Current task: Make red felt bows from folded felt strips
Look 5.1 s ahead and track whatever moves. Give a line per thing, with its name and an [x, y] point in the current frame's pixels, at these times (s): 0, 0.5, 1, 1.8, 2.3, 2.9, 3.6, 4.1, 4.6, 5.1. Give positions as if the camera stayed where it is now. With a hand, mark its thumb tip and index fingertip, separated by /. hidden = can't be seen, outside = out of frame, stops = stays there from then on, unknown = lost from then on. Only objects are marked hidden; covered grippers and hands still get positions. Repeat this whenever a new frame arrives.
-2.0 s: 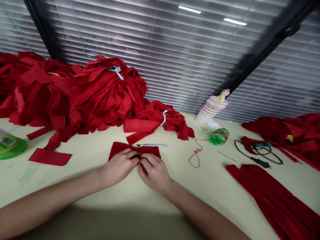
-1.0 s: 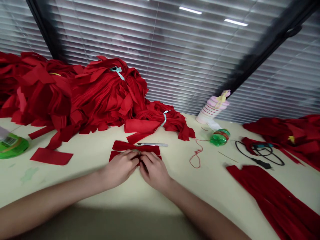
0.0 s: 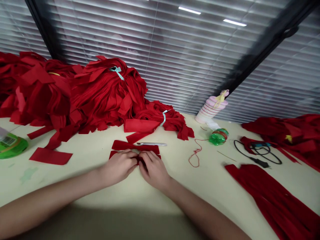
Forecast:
left hand: [137, 163]/[137, 165] [135, 163]/[137, 169] [135, 163]/[137, 166] [133, 162]/[137, 165] [130, 173]/[139, 165] [129, 177]/[139, 166] [136, 159]/[137, 161] stops
right hand: [142, 162]/[138, 160] [141, 161]/[137, 159] [141, 163]/[138, 156] [142, 164]/[138, 156] [140, 161]/[137, 160] [141, 161]/[138, 160] [141, 162]/[138, 160] [141, 162]/[138, 159] [141, 162]/[139, 159] [168, 147]/[165, 141]

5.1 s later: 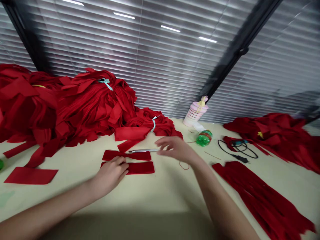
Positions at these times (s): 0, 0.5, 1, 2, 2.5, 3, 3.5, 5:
folded red felt strip: [130, 168] [131, 168] [135, 172] stops
long red thread: [184, 164] [185, 157] [198, 145] [180, 147] [202, 156] [197, 153] [169, 153] [145, 176]
left hand: [126, 168]/[128, 170] [127, 169]/[130, 169] [137, 168]/[142, 162] [111, 160]/[103, 173] [148, 172]/[151, 154] [171, 151]/[168, 162] [118, 159]/[115, 170] [122, 179]/[125, 188]
right hand: [158, 153]/[156, 147] [186, 146]/[188, 146] [199, 126]/[201, 130] [215, 125]/[216, 128] [198, 133]/[192, 135] [196, 134]/[213, 141] [176, 145]/[181, 146] [152, 156]/[157, 169]

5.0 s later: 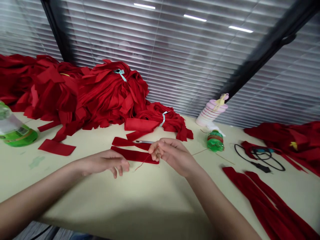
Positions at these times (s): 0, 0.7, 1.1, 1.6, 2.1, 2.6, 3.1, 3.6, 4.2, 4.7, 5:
silver utility knife: [146, 142] [146, 142] [146, 142] [146, 142] [151, 142] [178, 125] [151, 141] [148, 142] [148, 146] [149, 145] [153, 141]
long red thread: [149, 156] [155, 145] [152, 144] [189, 154] [188, 154] [164, 153] [185, 148] [184, 146] [186, 148] [188, 148] [192, 146]
left hand: [127, 161]/[129, 170] [155, 145]/[152, 159] [149, 131]/[149, 142] [146, 131]/[147, 141] [149, 137]/[152, 145] [141, 136]/[150, 130] [137, 133]/[147, 127] [140, 140]/[151, 136] [140, 151]/[144, 159] [139, 154]/[141, 166] [136, 150]/[140, 162]
right hand: [157, 143]/[161, 155] [156, 143]/[160, 156] [151, 147]/[151, 156] [154, 143]/[152, 145] [149, 144]/[150, 142] [175, 131]/[170, 127] [152, 142]/[147, 150] [150, 145]/[152, 157] [150, 149]/[145, 157] [155, 149]/[148, 141] [157, 146]/[152, 138]

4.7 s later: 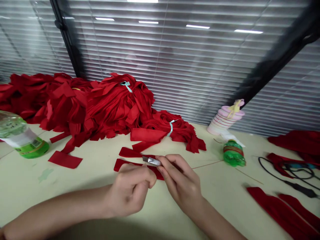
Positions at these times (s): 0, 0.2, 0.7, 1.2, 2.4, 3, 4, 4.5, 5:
folded red felt strip: [140, 168] [140, 168] [140, 168] [140, 168] [140, 168] [138, 164] [137, 162] stops
silver utility knife: [157, 163] [161, 158] [186, 147] [194, 164] stops
long red thread: [202, 165] [208, 164] [181, 169] [191, 168] [204, 167] stops
short piece of red thread: hidden hidden hidden [142, 155] outside stops
left hand: [146, 175]/[148, 190] [143, 169]/[147, 186] [144, 152]/[144, 157] [145, 146]/[148, 144] unknown
right hand: [163, 167]/[156, 158] [166, 163]/[160, 154] [187, 147]/[186, 150] [158, 162]/[153, 169] [198, 155]/[203, 150] [146, 171]/[143, 174] [143, 170]/[140, 167] stops

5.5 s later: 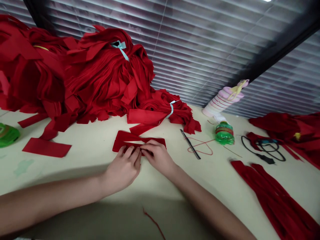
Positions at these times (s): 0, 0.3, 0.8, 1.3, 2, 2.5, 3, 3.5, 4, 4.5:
left hand: [137, 164]/[141, 154] [137, 163]/[140, 152] [138, 164]/[140, 154] [137, 163]/[140, 154] [139, 162]/[140, 153] [139, 154]/[140, 154] [140, 154]/[141, 154] [140, 153]/[140, 156] [140, 150]/[141, 150] [140, 150]/[140, 151]

